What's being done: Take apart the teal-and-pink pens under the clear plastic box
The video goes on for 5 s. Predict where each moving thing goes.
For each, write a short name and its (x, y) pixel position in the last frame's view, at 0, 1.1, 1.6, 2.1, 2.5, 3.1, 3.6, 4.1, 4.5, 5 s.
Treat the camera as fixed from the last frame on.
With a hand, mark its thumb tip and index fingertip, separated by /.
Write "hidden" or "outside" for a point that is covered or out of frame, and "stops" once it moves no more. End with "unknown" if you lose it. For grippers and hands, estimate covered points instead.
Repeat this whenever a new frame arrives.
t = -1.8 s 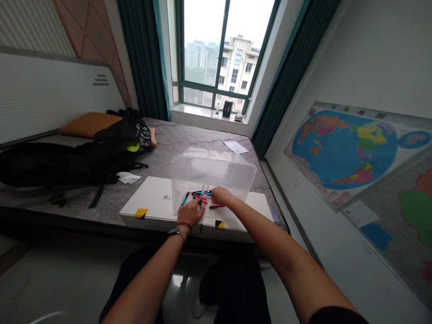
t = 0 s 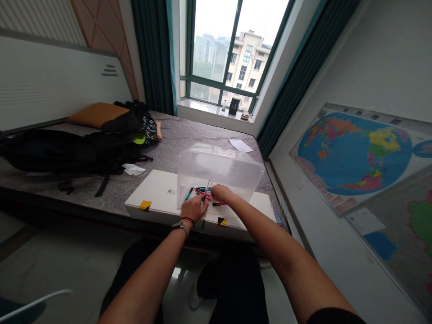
right hand: (214, 195)/(214, 196) (212, 176)/(212, 177) (210, 179)/(210, 179) (210, 179)/(212, 180) (209, 183)/(210, 183) (220, 202)/(219, 202) (219, 199)/(217, 200) (226, 200)/(221, 197) (226, 200)/(221, 198) (231, 200)/(228, 189)

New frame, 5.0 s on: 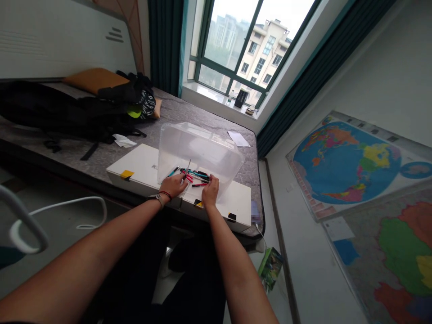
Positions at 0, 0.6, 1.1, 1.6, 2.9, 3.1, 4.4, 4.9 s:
right hand: (211, 184)/(211, 174) (212, 173)/(208, 171) (206, 182)/(204, 181) (206, 181)/(205, 181) (191, 171)/(190, 168) (188, 172)/(188, 168) (194, 181)/(190, 179) (205, 178)/(203, 179)

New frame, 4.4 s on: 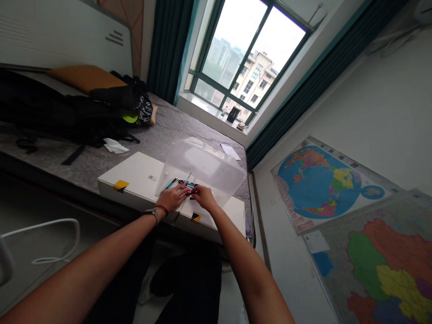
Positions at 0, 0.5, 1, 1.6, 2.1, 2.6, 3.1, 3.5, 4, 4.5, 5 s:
right hand: (193, 195)/(190, 193) (204, 192)/(201, 193) (200, 194)/(197, 195) (198, 193)/(197, 194) (199, 189)/(197, 189) (198, 192)/(194, 191) (196, 191)/(195, 190) (195, 188)/(196, 192) (196, 190)/(196, 191) (196, 189)/(195, 194) (191, 187)/(192, 187)

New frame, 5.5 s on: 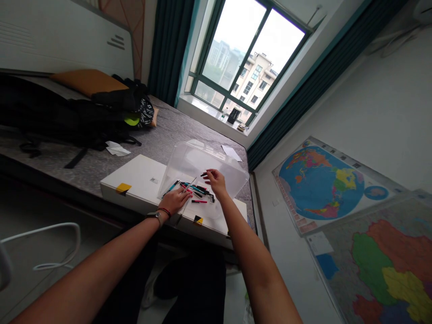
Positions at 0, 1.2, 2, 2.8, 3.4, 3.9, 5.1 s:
pink pen with black tip: (206, 173) (191, 184) (192, 193) stops
left hand: (191, 197)/(191, 194) (187, 197)/(191, 194) (183, 196)/(191, 192) (185, 196)/(191, 192) (191, 196)/(188, 184) (186, 192)/(187, 188) (187, 194)/(188, 189)
right hand: (208, 171)/(207, 171) (192, 179)/(191, 180) (203, 193)/(201, 199) (203, 194)/(203, 198) (208, 195)/(208, 196) stops

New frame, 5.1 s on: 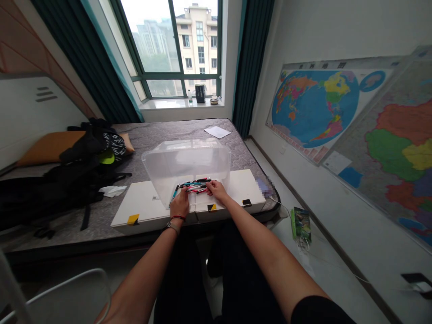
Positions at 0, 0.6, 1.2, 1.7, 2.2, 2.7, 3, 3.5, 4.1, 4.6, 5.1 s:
right hand: (205, 182)/(208, 187) (203, 189)/(203, 187) (203, 186)/(202, 193) (208, 177)/(205, 178) (207, 178)/(207, 180) (201, 175)/(199, 174) (199, 186)/(202, 187) (211, 177)/(209, 175) (211, 177)/(209, 176) (218, 184)/(214, 181) (219, 186)/(215, 184)

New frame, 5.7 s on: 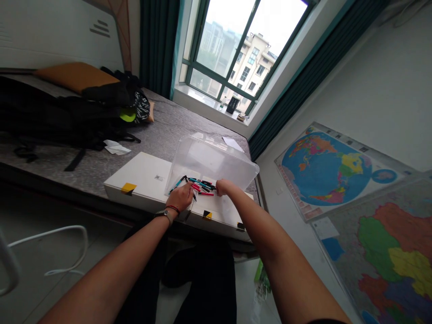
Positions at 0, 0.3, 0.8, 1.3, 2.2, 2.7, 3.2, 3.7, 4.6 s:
left hand: (192, 189)/(193, 184) (192, 189)/(193, 184) (193, 189)/(193, 186) (191, 188)/(193, 178) (194, 194)/(201, 188) (194, 194)/(202, 188) (193, 193)/(200, 190) stops
right hand: (221, 198)/(218, 193) (221, 198)/(218, 193) (217, 192)/(215, 190) (206, 190)/(208, 189) (212, 190)/(211, 189) (210, 191)/(210, 189) (206, 190)/(206, 193) (205, 189)/(203, 193) (203, 191)/(203, 193)

